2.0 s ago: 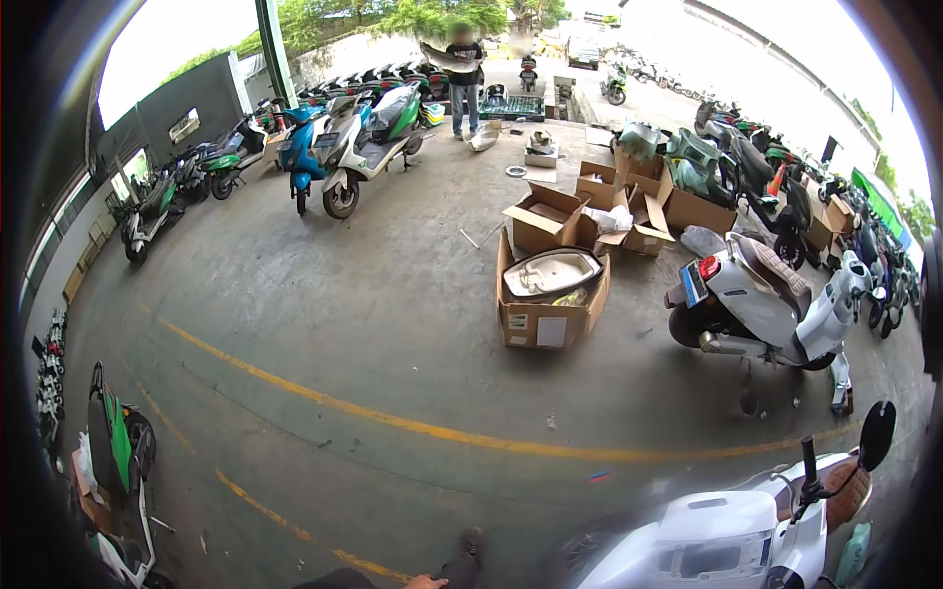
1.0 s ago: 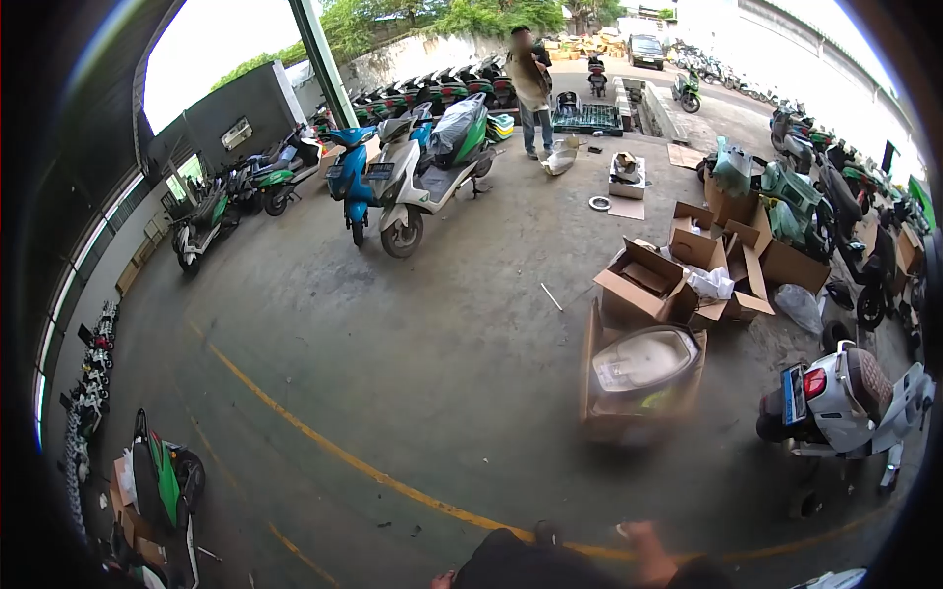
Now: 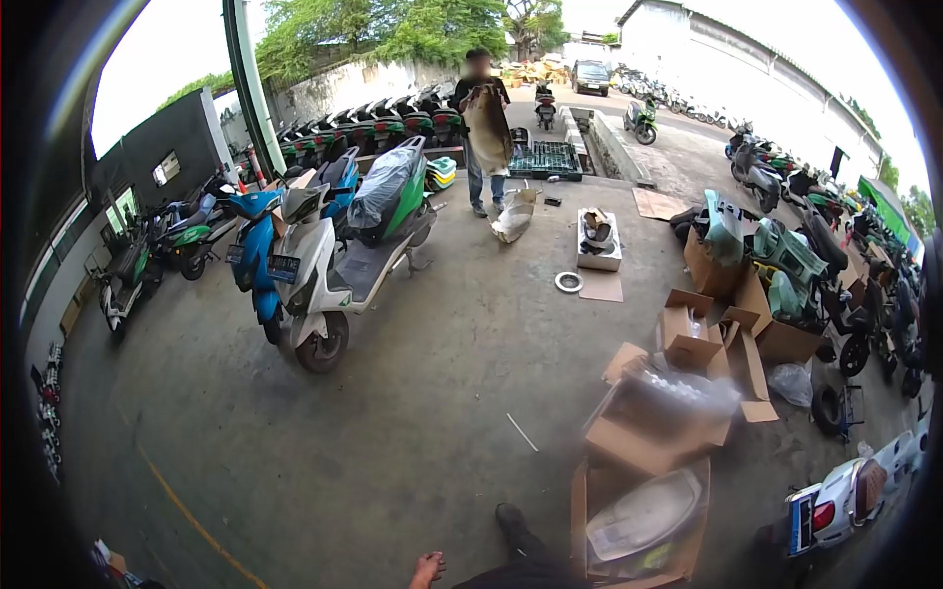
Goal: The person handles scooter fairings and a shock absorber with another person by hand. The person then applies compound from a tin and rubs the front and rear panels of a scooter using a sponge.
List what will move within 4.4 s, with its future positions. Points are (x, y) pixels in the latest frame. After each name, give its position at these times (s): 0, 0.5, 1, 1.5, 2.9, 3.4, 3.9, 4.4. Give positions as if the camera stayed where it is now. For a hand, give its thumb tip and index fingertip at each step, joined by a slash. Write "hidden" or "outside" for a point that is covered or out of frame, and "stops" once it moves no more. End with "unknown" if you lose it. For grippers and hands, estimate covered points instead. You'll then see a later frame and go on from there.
long grey fairing trim strip: hidden hidden hidden (495, 126) (515, 121) (508, 116) (496, 113) (494, 117)
pale yellow sponge: (581, 497) (535, 340) (536, 289) (536, 254) (552, 217) (542, 224) (541, 215) (542, 207)

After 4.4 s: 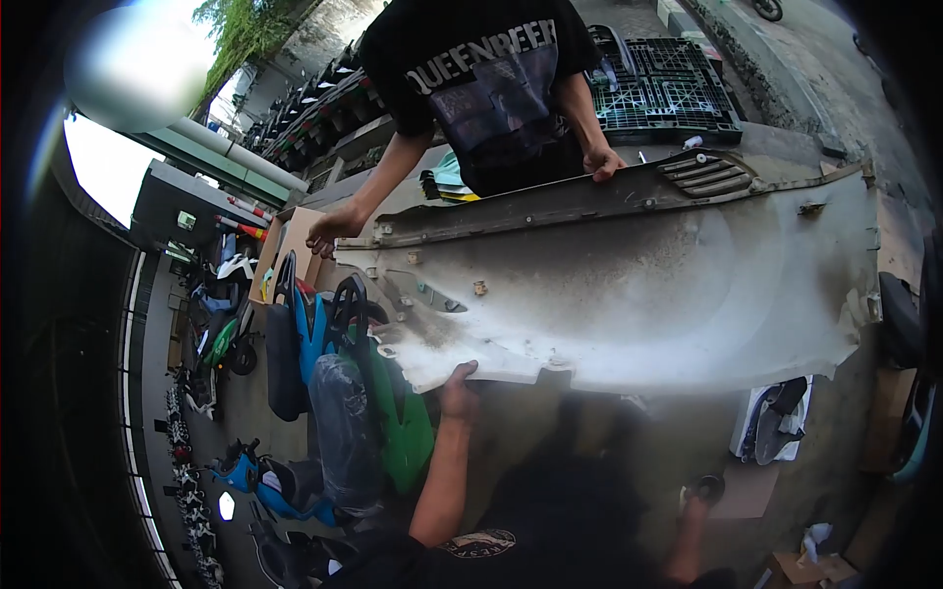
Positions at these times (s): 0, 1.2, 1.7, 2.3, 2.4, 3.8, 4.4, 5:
large white scooter side fairing: (604, 292) (639, 297) (639, 290) (636, 282) (644, 293) (580, 156) (532, 189) (671, 207)
long grey fairing trim strip: (553, 199) (568, 210) (589, 209) (556, 207) (568, 208) hidden hidden hidden
pale yellow sponge: (685, 496) (684, 495) (682, 491) (690, 456) (689, 442) (672, 340) (715, 350) (747, 372)
left hand: (467, 361)/(469, 346) (488, 362)/(484, 351) (486, 370)/(486, 363) (491, 383)/(490, 377) (494, 382)/(493, 374) (584, 391)/(598, 391) (567, 220)/(573, 213) (620, 177)/(640, 178)
right hand: (687, 488)/(690, 485) (685, 487)/(687, 486) (682, 485)/(684, 484) (691, 454)/(692, 451) (688, 443)/(691, 437) (623, 363)/(693, 341) (662, 353)/(747, 348) (709, 369)/(776, 367)

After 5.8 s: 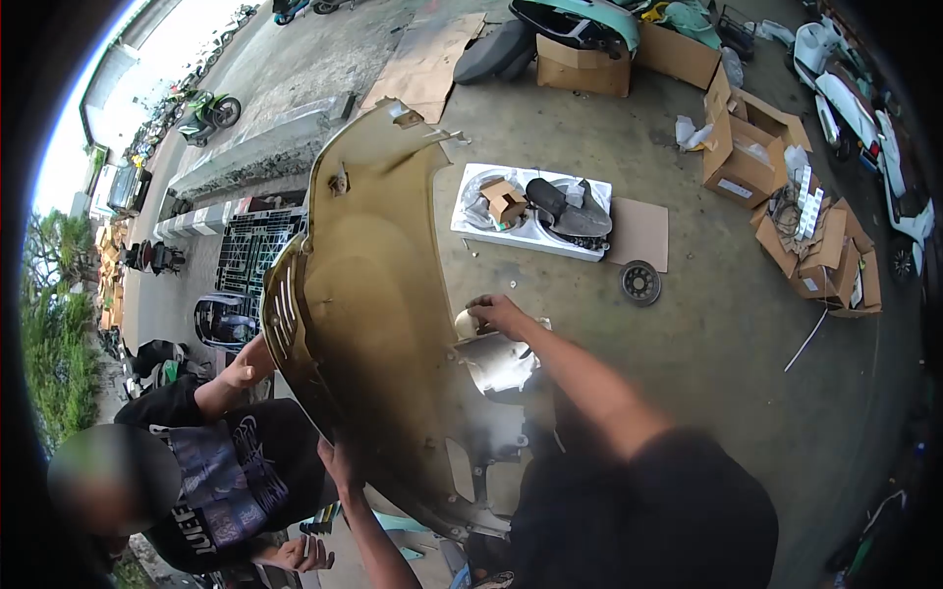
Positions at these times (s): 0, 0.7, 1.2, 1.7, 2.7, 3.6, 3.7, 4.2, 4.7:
large white scooter side fairing: (380, 317) (446, 337) (442, 329) (439, 317) (426, 281) (422, 300) (422, 305) (424, 294) (416, 300)
long grey fairing trim strip: (312, 405) (421, 366) (418, 370) (422, 374) (425, 323) (429, 342) stops
black coil-spring shock absorber: hidden (578, 245) (579, 236) (604, 187) (485, 328) (487, 324) (506, 289) (481, 349) (489, 330)
pale yellow sponge: (467, 322) (639, 342) stops
left hand: (334, 426)/(345, 423) (420, 367)/(422, 382) (419, 371)/(429, 381) (411, 368)/(428, 371) (427, 328)/(429, 330) (421, 342)/(418, 344) (420, 343)/(418, 346) (414, 339)/(414, 342) (419, 348)/(415, 349)
right hand: (465, 307)/(466, 305) (600, 288)/(608, 276) (586, 240)/(592, 238) (591, 214)/(598, 197) (478, 335)/(474, 321) (475, 329)/(472, 311) (483, 304)/(486, 286) (474, 354)/(471, 333) (476, 346)/(473, 328)

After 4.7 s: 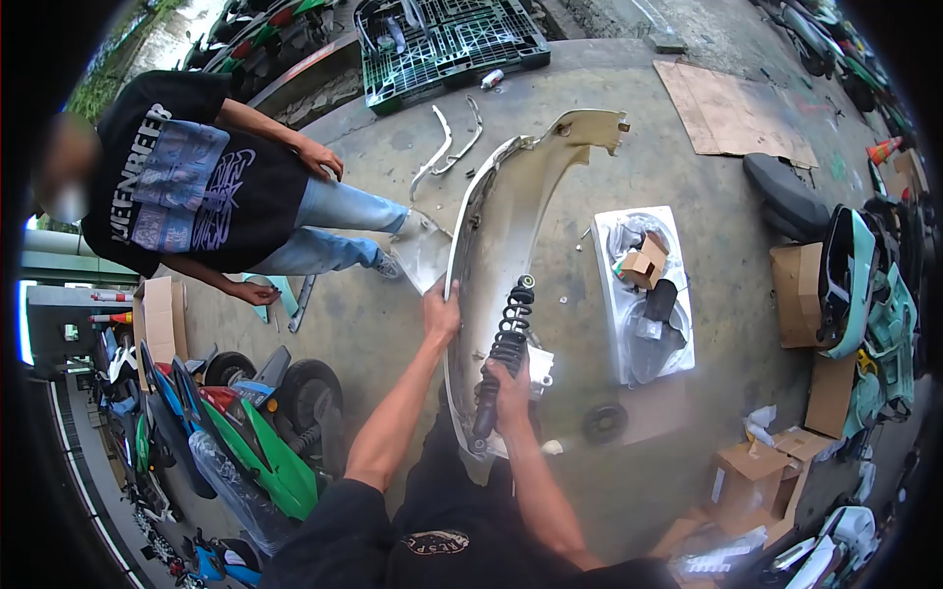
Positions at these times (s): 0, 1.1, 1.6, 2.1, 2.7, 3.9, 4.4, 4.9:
large white scooter side fairing: (504, 258) (507, 313) (535, 324) (536, 327) (529, 319) (522, 319) stops
long grey fairing trim strip: (460, 302) (514, 356) (543, 351) (540, 358) (534, 351) (532, 348) stops
black coil-spring shock absorber: (505, 356) (546, 389) (564, 400) (562, 401) (562, 389) (561, 390) (554, 396) (555, 396)
left hand: (453, 289)/(451, 281) (506, 348)/(504, 346) (522, 304)/(522, 286) (559, 301)/(551, 292) (557, 291)/(548, 286) (551, 304)/(556, 290) stops
right hand: (481, 368)/(500, 342) (530, 406)/(544, 398) (554, 422)/(562, 418) (549, 418)/(560, 417) (551, 407)/(557, 407) (547, 408)/(553, 408) stops

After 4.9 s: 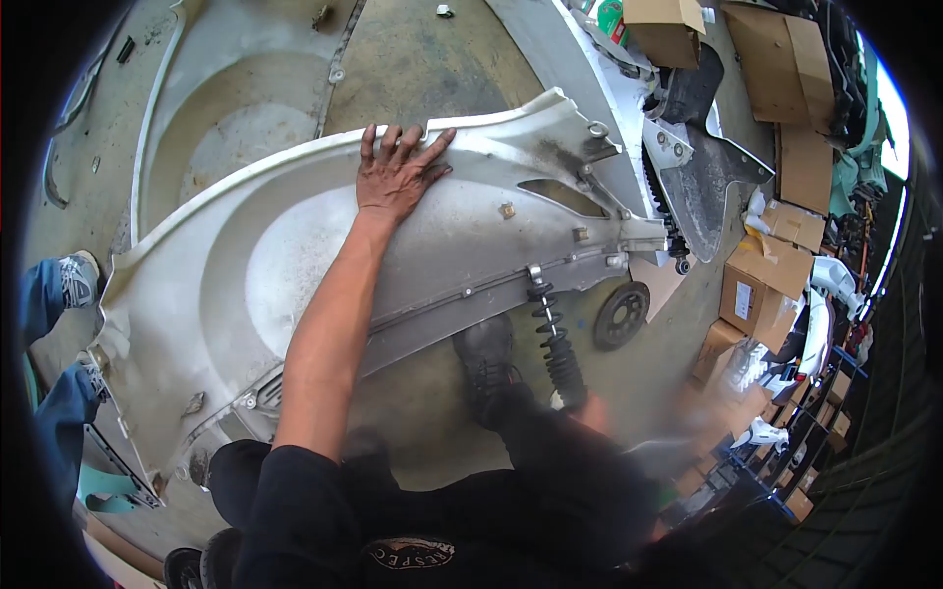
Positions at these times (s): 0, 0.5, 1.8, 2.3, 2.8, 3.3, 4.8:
large white scooter side fairing: (390, 250) (397, 240) (443, 249) (431, 267) (392, 270) (379, 300) (376, 250)
long grey fairing trim strip: (449, 314) (471, 304) (523, 337) (535, 362) (523, 383) (513, 377) (551, 270)
black coil-spring shock absorber: (558, 353) (527, 373) (588, 340) stops
left hand: (443, 169)/(446, 130) (440, 170)/(441, 127) (558, 283)/(598, 179) (559, 343)/(617, 266) (516, 359)/(545, 293) (534, 358)/(554, 264) (536, 221)/(534, 187)
right hand: (567, 403)/(576, 393) (537, 417)/(549, 404) (574, 330)/(571, 308) (562, 359)/(555, 343) (569, 388)/(560, 371) (556, 376)/(552, 334) (591, 254)/(580, 256)

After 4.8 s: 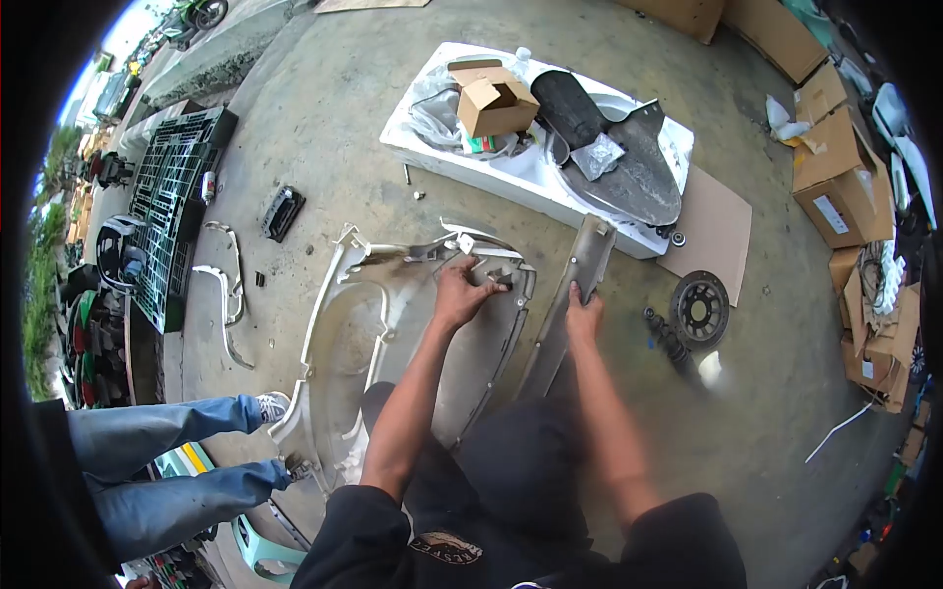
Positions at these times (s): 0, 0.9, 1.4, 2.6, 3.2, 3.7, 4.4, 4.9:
large white scooter side fairing: (449, 346) (408, 403) stops
long grey fairing trim strip: (567, 309) (553, 422) stops
pale yellow sponge: (710, 368) (710, 368) (710, 368) (800, 507) (853, 535) (865, 528) hidden hidden
left hand: (494, 286)/(484, 269) outside/(504, 584) outside/(527, 580) unknown
right hand: (570, 283)/(575, 288) (621, 537)/(605, 534) (714, 377)/(727, 372) (786, 501)/(786, 483) (847, 542)/(852, 517) (875, 510)/(873, 497) (868, 521)/(866, 513) unknown

